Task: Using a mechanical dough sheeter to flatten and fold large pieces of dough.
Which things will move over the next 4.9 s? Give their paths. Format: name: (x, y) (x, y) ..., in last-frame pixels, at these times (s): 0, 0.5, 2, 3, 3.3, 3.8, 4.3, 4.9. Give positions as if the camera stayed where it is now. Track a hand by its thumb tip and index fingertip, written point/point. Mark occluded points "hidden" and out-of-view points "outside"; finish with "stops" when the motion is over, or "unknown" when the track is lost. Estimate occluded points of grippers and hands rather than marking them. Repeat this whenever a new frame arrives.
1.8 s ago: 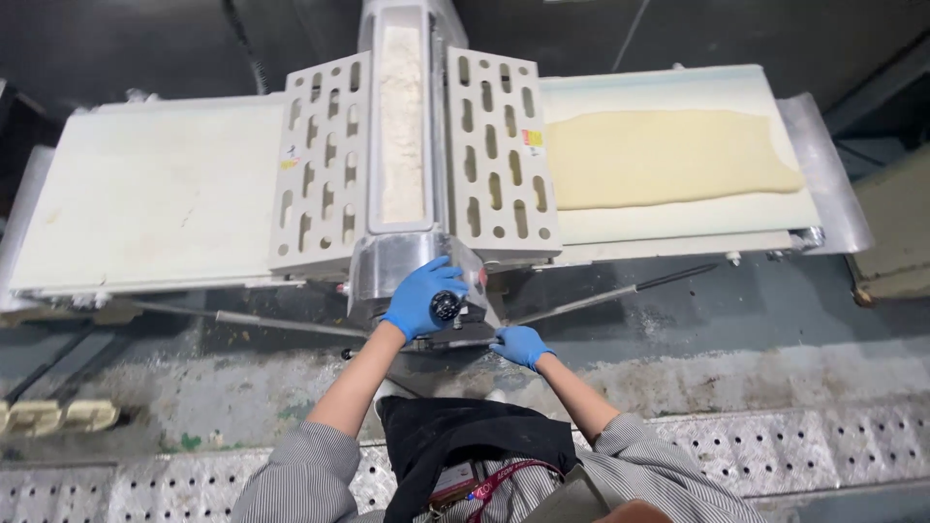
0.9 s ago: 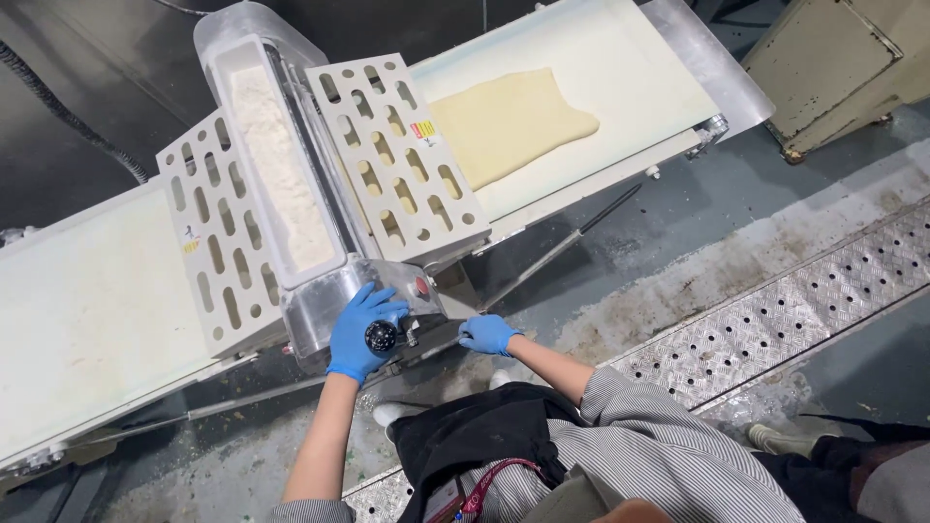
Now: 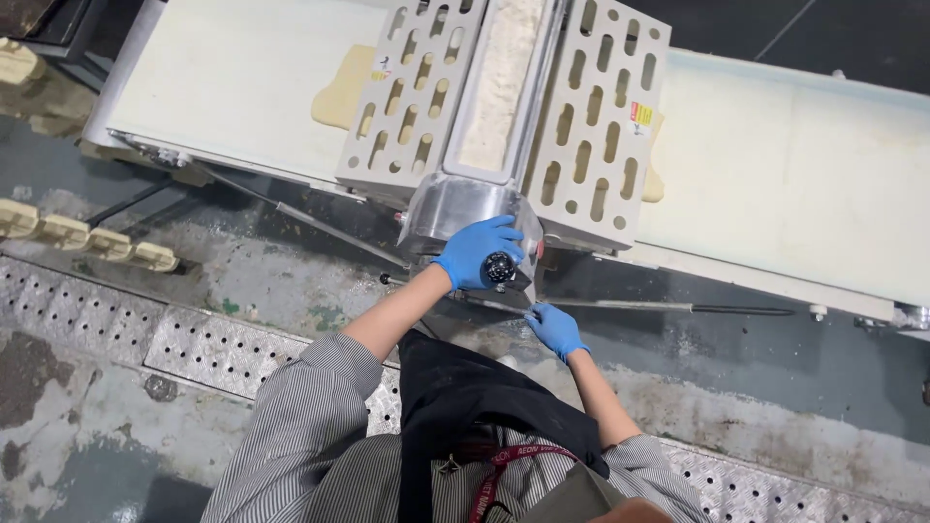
thickness lever with large black knob: (498, 269) (497, 268) (505, 273) (508, 273) (508, 273) (513, 275) stops
left hand: (503, 270)/(516, 264) (502, 278)/(509, 264) (509, 287)/(511, 266) (510, 285)/(515, 265) (512, 285)/(515, 268) (517, 289)/(524, 272) (519, 287)/(530, 269) (526, 288)/(528, 274)
right hand: (525, 316)/(530, 312) (520, 319)/(525, 311) (516, 340)/(526, 301) (519, 336)/(527, 298) (519, 336)/(529, 298) (521, 338)/(533, 299) (519, 339)/(531, 302) (523, 328)/(538, 326)

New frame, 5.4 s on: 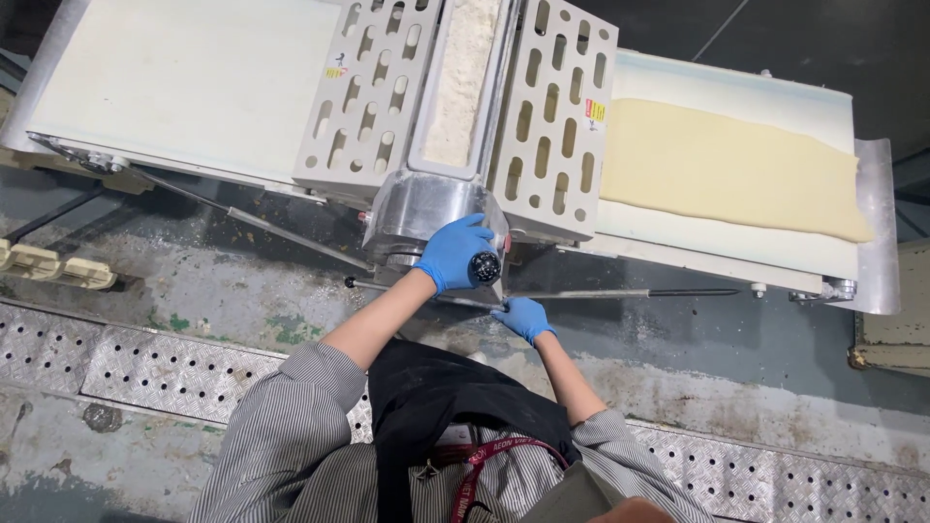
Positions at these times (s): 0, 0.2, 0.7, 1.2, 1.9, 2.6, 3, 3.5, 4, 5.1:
thickness lever with large black knob: (484, 267) (484, 267) (484, 265) (481, 266) (480, 265) (481, 263) (481, 264) (487, 276) (494, 313) hidden
metal direction control bar with small black ball ends: (433, 296) (432, 297) (431, 298) (425, 298) (423, 299) (427, 294) (430, 294) (430, 299) (443, 337) hidden
left hand: (486, 272)/(486, 265) (487, 269)/(487, 264) (488, 270)/(489, 260) (486, 269)/(485, 261) (486, 271)/(484, 259) (485, 268)/(484, 255) (485, 268)/(486, 257) (486, 277)/(491, 268) (510, 336)/(524, 298) (679, 348)/(692, 338)
right hand: (490, 314)/(504, 312) (489, 311)/(504, 312) (491, 311)/(503, 309) (491, 313)/(503, 310) (493, 311)/(503, 308) (492, 311)/(501, 305) (491, 314)/(501, 307) (483, 327)/(493, 295) (570, 420)/(567, 421) outside

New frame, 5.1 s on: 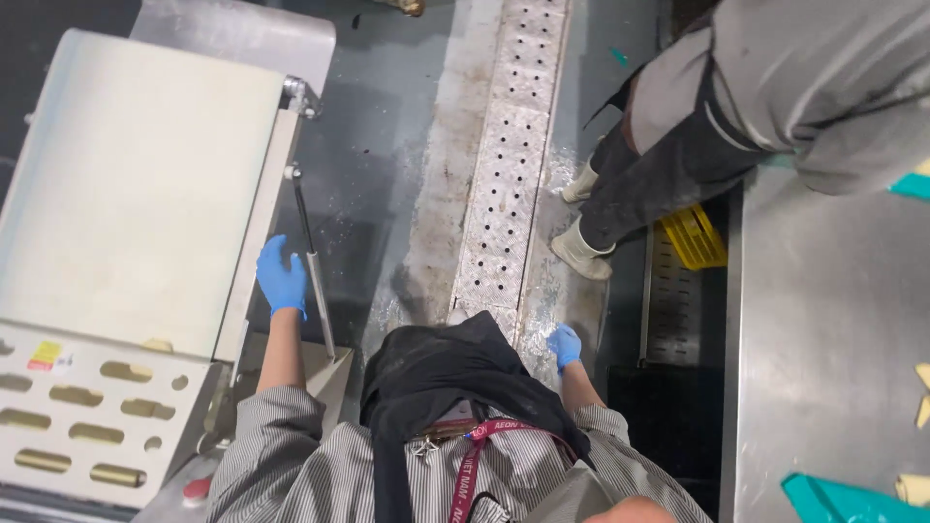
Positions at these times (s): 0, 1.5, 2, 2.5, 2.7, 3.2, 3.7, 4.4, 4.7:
pale yellow dough sheet: (154, 349) (154, 349) (207, 96) (170, 98) (191, 115) (200, 127) (191, 108) (210, 63) (201, 61)
metal direction control bar with small black ball ends: hidden (280, 423) (285, 441) (284, 442) (272, 431) stops
left hand: (293, 253)/(283, 237) (312, 334)/(325, 326) (296, 365)/(313, 363) (306, 370)/(313, 363) (307, 332)/(309, 337) (195, 259)/(199, 262) (151, 182)/(152, 195) (206, 58)/(193, 72) (189, 7)/(188, 12)
right hand: (555, 326)/(553, 323) outside outside (215, 106)/(203, 112) (223, 64)/(214, 66) (234, 38)/outside (244, 113)/(213, 111) (246, 74)/(231, 37) (240, 54)/(238, 43)

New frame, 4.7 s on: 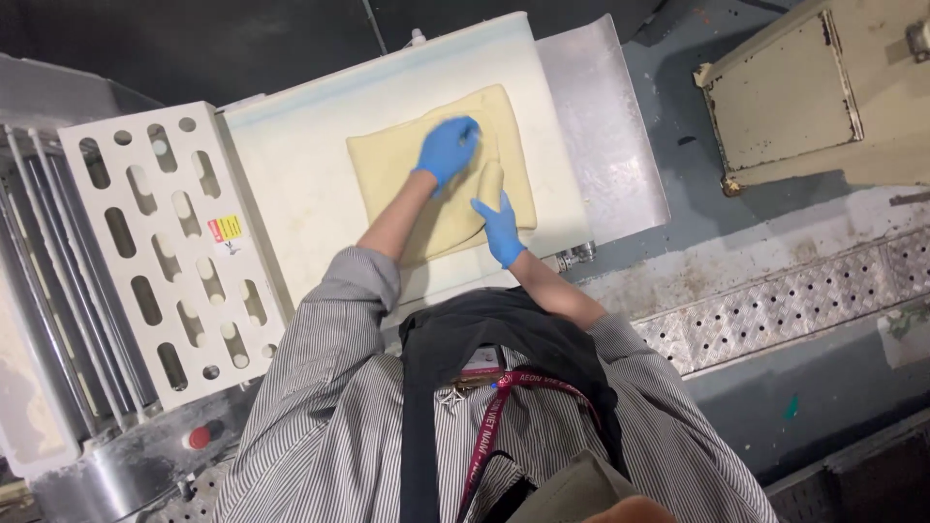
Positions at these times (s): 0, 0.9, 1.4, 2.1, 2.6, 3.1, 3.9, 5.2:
pale yellow dough sheet: (440, 174) (462, 185) (436, 202) (343, 151) (377, 165) (371, 158) (373, 192) (337, 172)
thickness lever with large black knob: (136, 511) (136, 511) (136, 511) (136, 511) (136, 511) (136, 511) (136, 511) (137, 474)
left hand: (477, 138)/(474, 132) (487, 129)/(505, 95) (451, 159)/(464, 129) (289, 218)/(298, 201) (363, 190)/(333, 169) (437, 173)/(402, 144) (437, 249)/(425, 218) (109, 457)/(108, 461)
right hand: (472, 199)/(485, 177) (538, 205)/(557, 197) (477, 216)/(488, 183) (402, 202)/(378, 196) (430, 208)/(443, 188) (625, 150)/(627, 143) outside (178, 242)/(168, 237)

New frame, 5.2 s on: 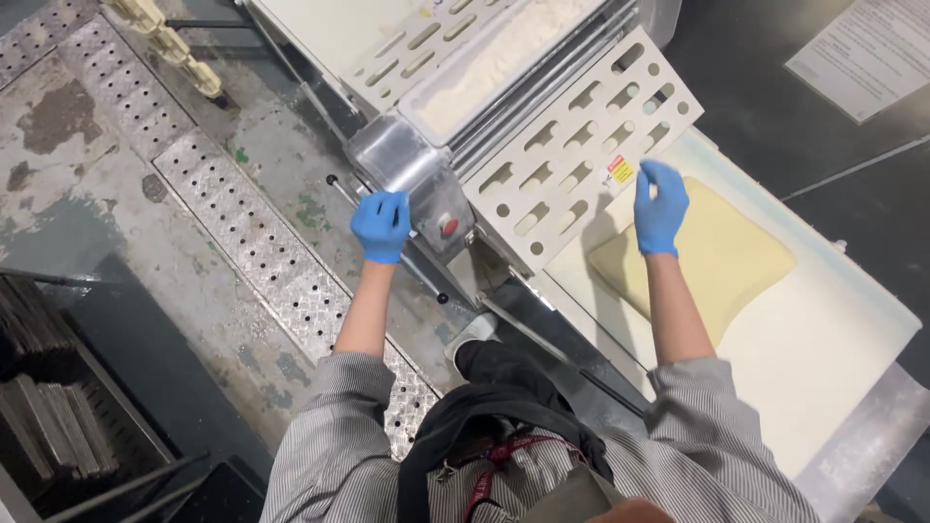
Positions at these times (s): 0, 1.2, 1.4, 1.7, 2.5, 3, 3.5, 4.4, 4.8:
thickness lever with large black knob: (378, 218) (298, 158) (298, 161) (293, 163) (296, 155) (318, 161) (332, 156) (332, 156) (320, 147)
left hand: (405, 194)/(402, 196) (311, 147)/(307, 155) (311, 149)/(306, 158) (306, 149)/(300, 159) (303, 138)/(310, 152) (317, 154)/(321, 156) (392, 244)/(394, 209) (364, 168)/(379, 171) (337, 125)/(343, 148)
right hand: (642, 173)/(645, 164) (810, 214)/(811, 204) (777, 249)/(790, 236) (681, 265)/(735, 272) (675, 261)/(716, 278) (563, 246)/(580, 248) (597, 256)/(600, 257) (601, 254)/(598, 257) (592, 254)/(591, 253)

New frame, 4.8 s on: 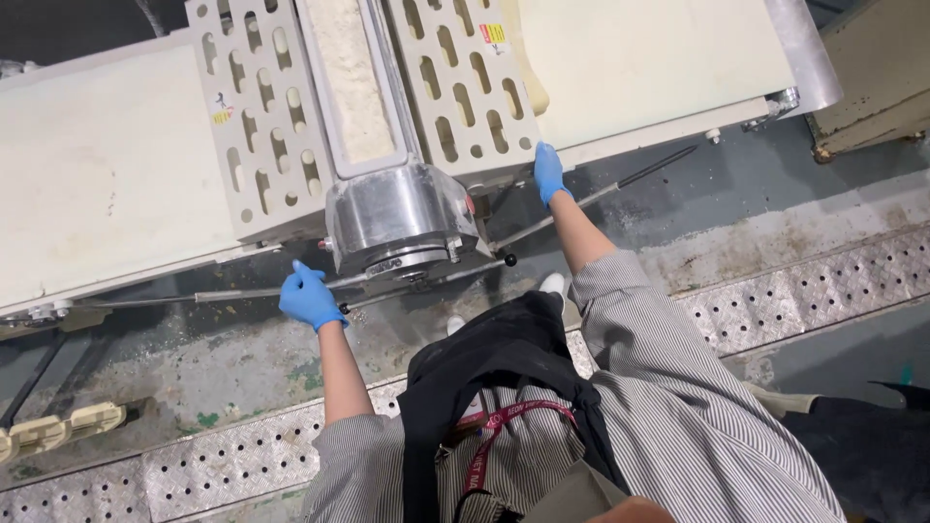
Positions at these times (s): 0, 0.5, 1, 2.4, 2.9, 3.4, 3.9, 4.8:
thickness lever with large black knob: (299, 292) (311, 289) (304, 289) (295, 292) (307, 286) (314, 285) (314, 278) (322, 275)
left hand: (295, 260)/(316, 272) (308, 261)/(327, 274) (278, 272)/(295, 275) (341, 257)/(329, 240) (343, 249)/(357, 238) (331, 255)/(364, 240) (338, 246)/(367, 235) (338, 239)/(352, 218)
right hand: (540, 141)/(536, 144) (490, 259)/(500, 264) (487, 271)/(494, 263) (485, 301)/(478, 261) (485, 276)/(491, 269) (489, 275)/(493, 270) (490, 271)/(490, 265) (484, 298)/(479, 255)

